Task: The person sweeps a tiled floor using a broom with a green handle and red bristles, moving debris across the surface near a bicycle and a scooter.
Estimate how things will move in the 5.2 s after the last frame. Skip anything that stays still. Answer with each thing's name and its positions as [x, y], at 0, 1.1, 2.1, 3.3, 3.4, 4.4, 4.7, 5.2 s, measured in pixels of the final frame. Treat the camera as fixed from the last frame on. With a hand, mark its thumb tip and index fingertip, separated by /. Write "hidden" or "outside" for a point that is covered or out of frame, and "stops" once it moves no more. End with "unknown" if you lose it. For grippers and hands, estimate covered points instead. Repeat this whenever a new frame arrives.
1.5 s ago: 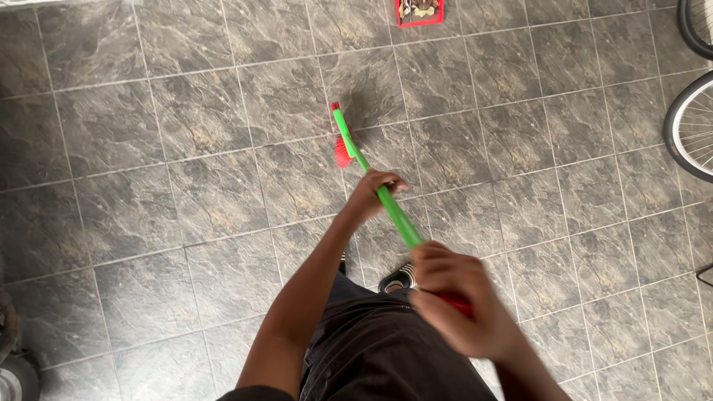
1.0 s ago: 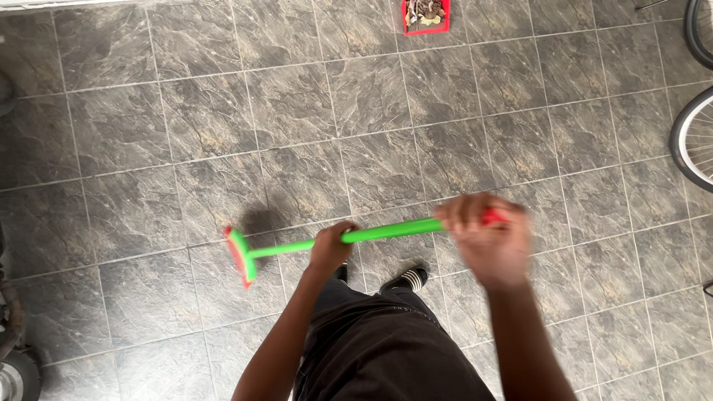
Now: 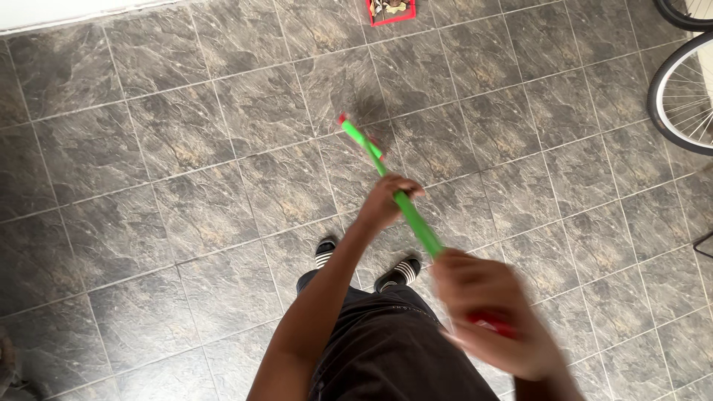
green broom with red bristles: [396, 193] [301, 174] [389, 216] [497, 383] [497, 392] [475, 334] [468, 339] [532, 358]
left hand: [417, 195]/[421, 193] [332, 175]/[336, 171] [413, 232]/[403, 239] [472, 371]/[464, 373] [479, 381]/[463, 377] [468, 331]/[464, 316] [467, 332]/[446, 325] [513, 333]/[503, 328]
right hand: [451, 328]/[479, 328] [357, 202]/[370, 232] [477, 289]/[493, 304] outside outside outside outside outside

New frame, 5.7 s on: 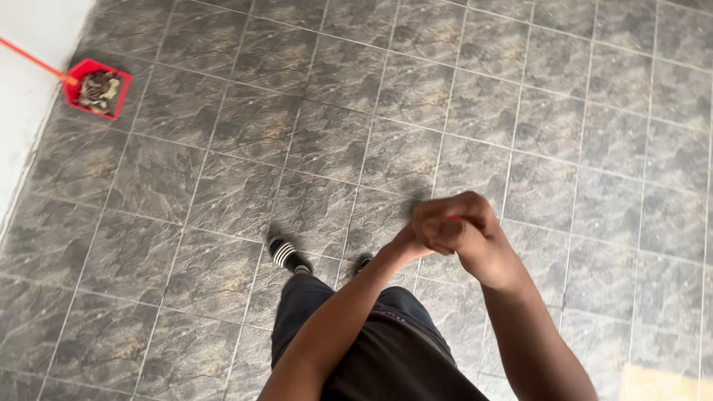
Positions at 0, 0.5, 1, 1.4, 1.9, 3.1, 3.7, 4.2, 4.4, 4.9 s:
green broom with red bristles: [437, 225] [381, 195] [303, 159] [396, 172] [452, 214] [270, 87] [320, 45] [442, 62] [437, 60] [385, 58]
left hand: [459, 226]/[450, 230] [407, 204]/[393, 219] [327, 161]/[312, 173] [421, 180]/[408, 196] [461, 232]/[455, 230] [302, 108]/[285, 120] [348, 90]/[340, 100] [458, 96]/[454, 98] [447, 96]/[443, 99] [393, 96]/[384, 104]
right hand: [438, 226]/[454, 249] [467, 230]/[463, 246] [376, 164]/[358, 191] [538, 150]/[494, 195] [474, 224]/[479, 240] [321, 52]/[315, 83] outside outside/[430, 3] outside/[463, 10] outside/[471, 22]

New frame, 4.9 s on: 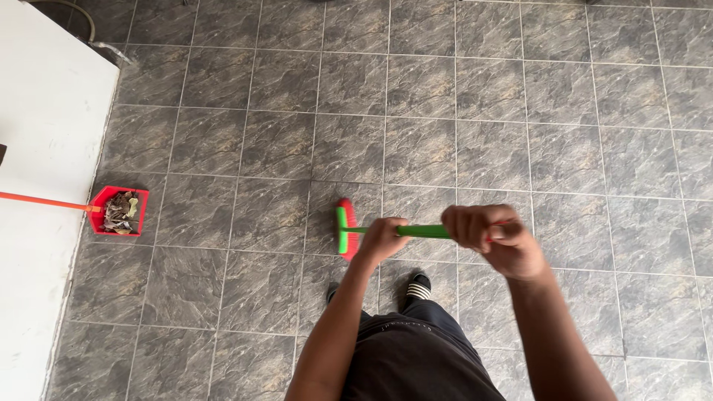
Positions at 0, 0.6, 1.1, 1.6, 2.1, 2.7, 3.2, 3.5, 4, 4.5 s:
green broom with red bristles: [398, 231] [344, 229] [467, 238] [433, 232] [402, 221] [519, 209] [436, 152] [379, 143] [379, 101] [489, 65]
left hand: [408, 232]/[401, 241] [365, 217]/[355, 234] [483, 242]/[476, 244] [447, 233]/[430, 247] [414, 210]/[403, 227] [525, 216]/[517, 214] [454, 165]/[436, 182] [397, 154]/[384, 173] [401, 124]/[390, 144] [501, 104]/[498, 107]
right hand: [490, 228]/[491, 249] [425, 225]/[432, 250] [464, 262]/[479, 280] [544, 253]/[546, 268] [499, 228]/[509, 249] [543, 217]/[550, 232] [546, 131]/[549, 150] [465, 108]/[469, 126] [504, 6]/[494, 53] [519, 18]/[533, 33]

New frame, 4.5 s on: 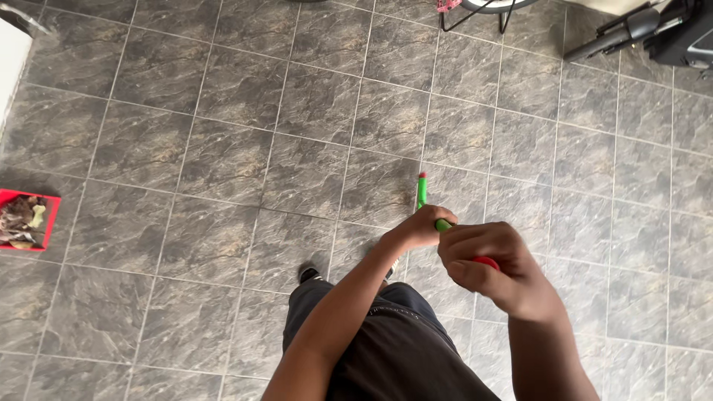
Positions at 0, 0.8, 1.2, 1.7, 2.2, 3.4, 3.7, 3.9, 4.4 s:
green broom with red bristles: [440, 225] [351, 191] [418, 168] [503, 181] [417, 158] [365, 111] [337, 102] [317, 97] [311, 50]
left hand: [453, 233]/[450, 233] [360, 187]/[350, 203] [425, 164]/[418, 178] [499, 196]/[501, 193] [431, 164]/[423, 178] [405, 134]/[392, 148] [367, 126]/[357, 139] [348, 117]/[338, 134] [329, 70]/[320, 95]
right hand: [466, 273]/[480, 285] [446, 179]/[448, 200] [584, 129]/[576, 167] [562, 196]/[577, 213] [555, 146]/[553, 167] [357, 106]/[375, 117] [420, 64]/[429, 83] [408, 47]/[418, 67] outside

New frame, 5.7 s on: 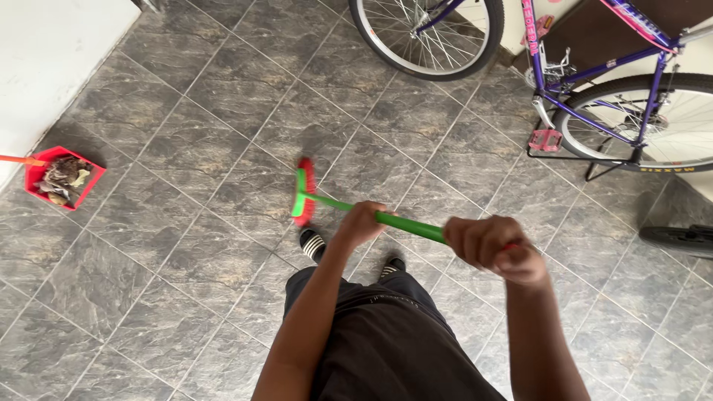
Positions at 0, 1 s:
green broom with red bristles: [378, 216] [491, 243]
left hand: [395, 216]/[380, 228] [490, 249]/[491, 246]
right hand: [498, 256]/[498, 269] [540, 318]/[549, 325]

